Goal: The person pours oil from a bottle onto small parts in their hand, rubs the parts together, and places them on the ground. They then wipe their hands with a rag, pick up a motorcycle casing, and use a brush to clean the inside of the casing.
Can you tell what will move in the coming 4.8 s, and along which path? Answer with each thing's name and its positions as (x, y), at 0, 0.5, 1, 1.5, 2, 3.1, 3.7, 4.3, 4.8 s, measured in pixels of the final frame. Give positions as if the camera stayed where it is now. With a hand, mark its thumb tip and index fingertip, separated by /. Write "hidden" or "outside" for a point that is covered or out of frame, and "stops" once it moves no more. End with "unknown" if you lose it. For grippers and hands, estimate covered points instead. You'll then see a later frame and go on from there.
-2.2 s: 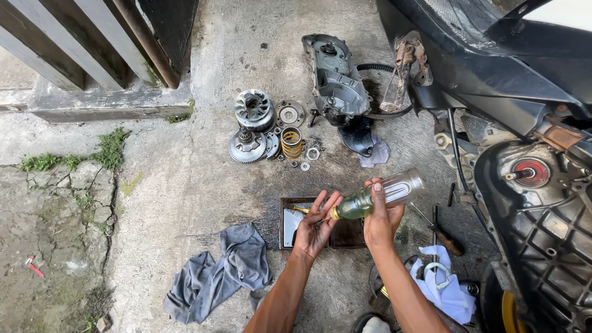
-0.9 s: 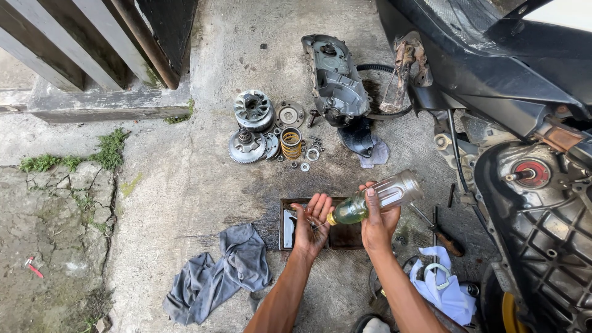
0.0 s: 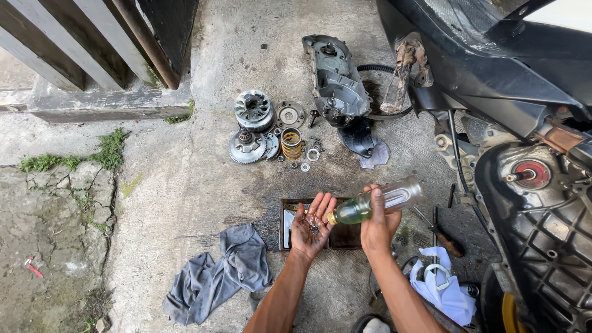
clear plastic oil bottle with yellow cap: (376, 202) (393, 193) (409, 196) (408, 195) (408, 195) (408, 195) (394, 192) (375, 189) (372, 192)
left hand: (298, 203)/(320, 193) (298, 208)/(300, 222) (290, 201)/(307, 199) (281, 202)/(308, 190) (290, 201)/(319, 192) (289, 202)/(317, 195) (286, 200)/(313, 194) (294, 201)/(317, 194) (303, 204)/(319, 204)
right hand: (378, 189)/(388, 186) (413, 181)/(389, 183) (417, 209)/(394, 197) (361, 228)/(365, 222) (349, 216)/(343, 211) (368, 201)/(357, 198) (404, 189)/(389, 190) (353, 192)/(372, 180) (348, 194)/(367, 183)

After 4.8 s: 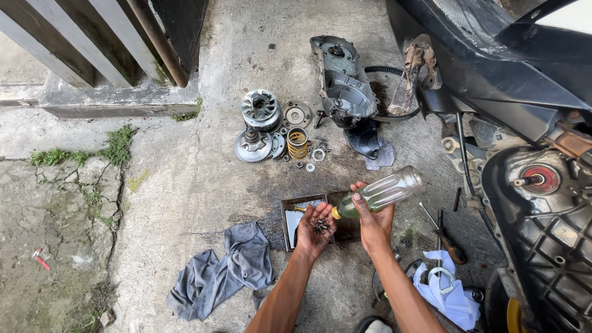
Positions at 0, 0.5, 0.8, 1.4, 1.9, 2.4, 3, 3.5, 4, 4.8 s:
clear plastic oil bottle with yellow cap: (378, 193) (371, 198) (370, 199) (372, 200) (373, 202) (383, 200) (378, 202) stops
left hand: (307, 204)/(323, 204) (303, 204)/(314, 212) (311, 201)/(324, 196) (308, 200)/(317, 196) (298, 201)/(317, 209) (308, 197)/(323, 195) (308, 200)/(323, 195) (299, 199)/(319, 190) (295, 203)/(316, 191) (297, 199)/(322, 191)
right hand: (354, 195)/(373, 184) (345, 204)/(366, 185) (349, 201)/(366, 185) (350, 204)/(366, 186) (346, 206)/(364, 188) (362, 199)/(380, 187) (356, 203)/(370, 188) stops

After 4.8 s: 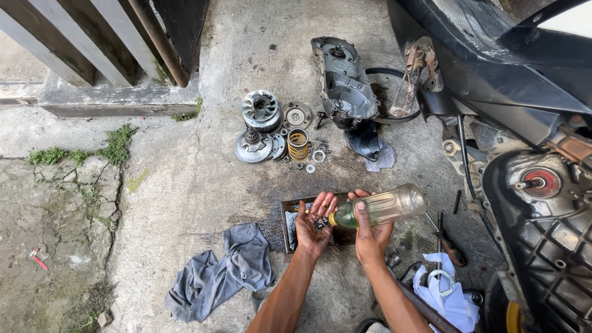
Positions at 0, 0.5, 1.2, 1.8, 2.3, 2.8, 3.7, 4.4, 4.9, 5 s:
clear plastic oil bottle with yellow cap: (378, 207) (376, 207) (374, 209) (374, 209) (379, 208) (375, 207) (406, 204) (396, 191) stops
handful of small metal parts: (320, 223) (318, 222) (319, 222) (321, 220) (322, 222) (320, 222) hidden hidden (304, 220) (305, 220)
left hand: (298, 201)/(323, 193) (300, 205)/(318, 196) (306, 210)/(318, 199) (308, 201)/(326, 195) (304, 201)/(323, 193) (305, 205)/(320, 202) (319, 217)/(317, 219) (313, 217)/(310, 225) (296, 198)/(305, 200) (294, 197)/(307, 195)
right hand: (359, 205)/(375, 194) (356, 205)/(372, 193) (352, 208)/(366, 196) (354, 207)/(369, 195) (359, 204)/(376, 193) (356, 204)/(374, 192) (403, 191)/(382, 192) (400, 210)/(382, 207) (388, 211)/(382, 210) (382, 208)/(376, 206)

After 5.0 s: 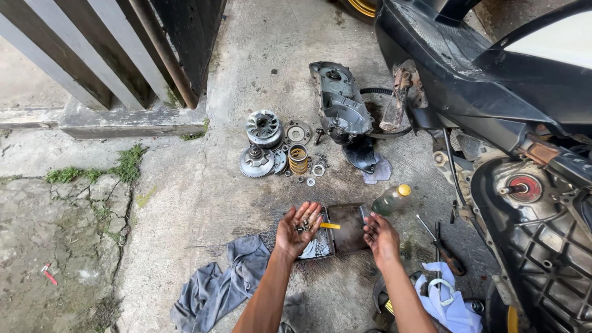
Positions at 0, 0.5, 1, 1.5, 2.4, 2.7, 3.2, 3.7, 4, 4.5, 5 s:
handful of small metal parts: (302, 227) (306, 229) (307, 232) (306, 223) (318, 156) (321, 162) stops
left hand: (293, 206)/(305, 204) (279, 213)/(306, 199) (275, 214)/(307, 200) (278, 203)/(306, 192) (274, 194)/(297, 183) (273, 191)/(297, 181) (275, 185)/(303, 174) (274, 183)/(303, 174) stops
right hand: (378, 217)/(373, 215) (301, 238)/(306, 220) (307, 241)/(304, 224) (306, 227)/(301, 218) (313, 158)/(314, 150) (319, 157)/(317, 150) (308, 199)/(302, 193) (307, 209)/(303, 206) (306, 211)/(304, 208) (308, 210)/(304, 203) (308, 204)/(305, 203)

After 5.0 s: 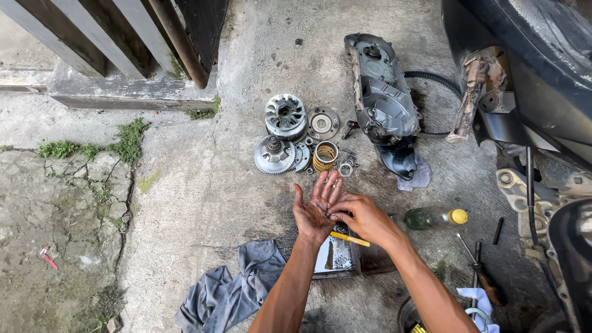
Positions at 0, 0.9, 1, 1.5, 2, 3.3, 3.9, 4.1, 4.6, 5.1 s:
grey-blue rag: (233, 289) (233, 289) (233, 289) (233, 289) (233, 289) (233, 289) (233, 289) (233, 289) (228, 289) (235, 263)
left hand: (291, 183)/(326, 172) (291, 184)/(326, 172) (291, 184)/(327, 172) (289, 183)/(322, 168) (290, 188)/(312, 178) (299, 197)/(318, 185) (238, 218)/(256, 209) (241, 248)/(239, 241) (252, 268)/(252, 253) (254, 263)/(257, 239)
right hand: (334, 216)/(330, 214) (332, 221)/(328, 214) (333, 221)/(328, 213) (333, 213)/(331, 205) (341, 143)/(344, 141) (347, 143)/(347, 138) (354, 167)/(352, 164) (321, 226)/(319, 218) (267, 294)/(272, 284) (227, 294)/(239, 271)

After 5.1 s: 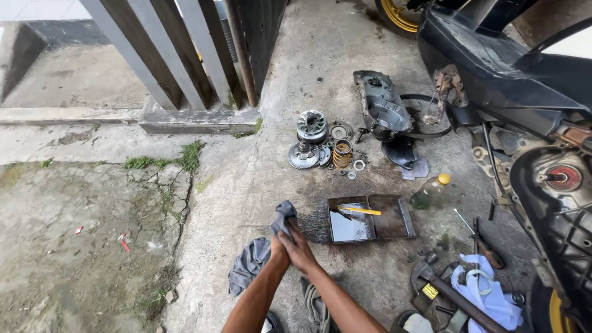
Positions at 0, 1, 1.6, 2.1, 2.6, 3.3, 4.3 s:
grey-blue rag: (273, 242) (291, 234) (276, 238) (291, 237) (283, 244) (274, 262) (279, 254)
left hand: (289, 236)/(291, 219) (244, 206)/(268, 192) (254, 211)/(289, 208) (266, 215)/(296, 208) (249, 213)/(281, 210) (248, 203)/(272, 196) (302, 254)/(305, 232)
right hand: (276, 235)/(281, 228) (309, 223)/(288, 217) (290, 220)/(283, 220) (304, 207)/(307, 191) (282, 223)/(287, 204) (288, 234)/(273, 241) (294, 216)/(294, 207)

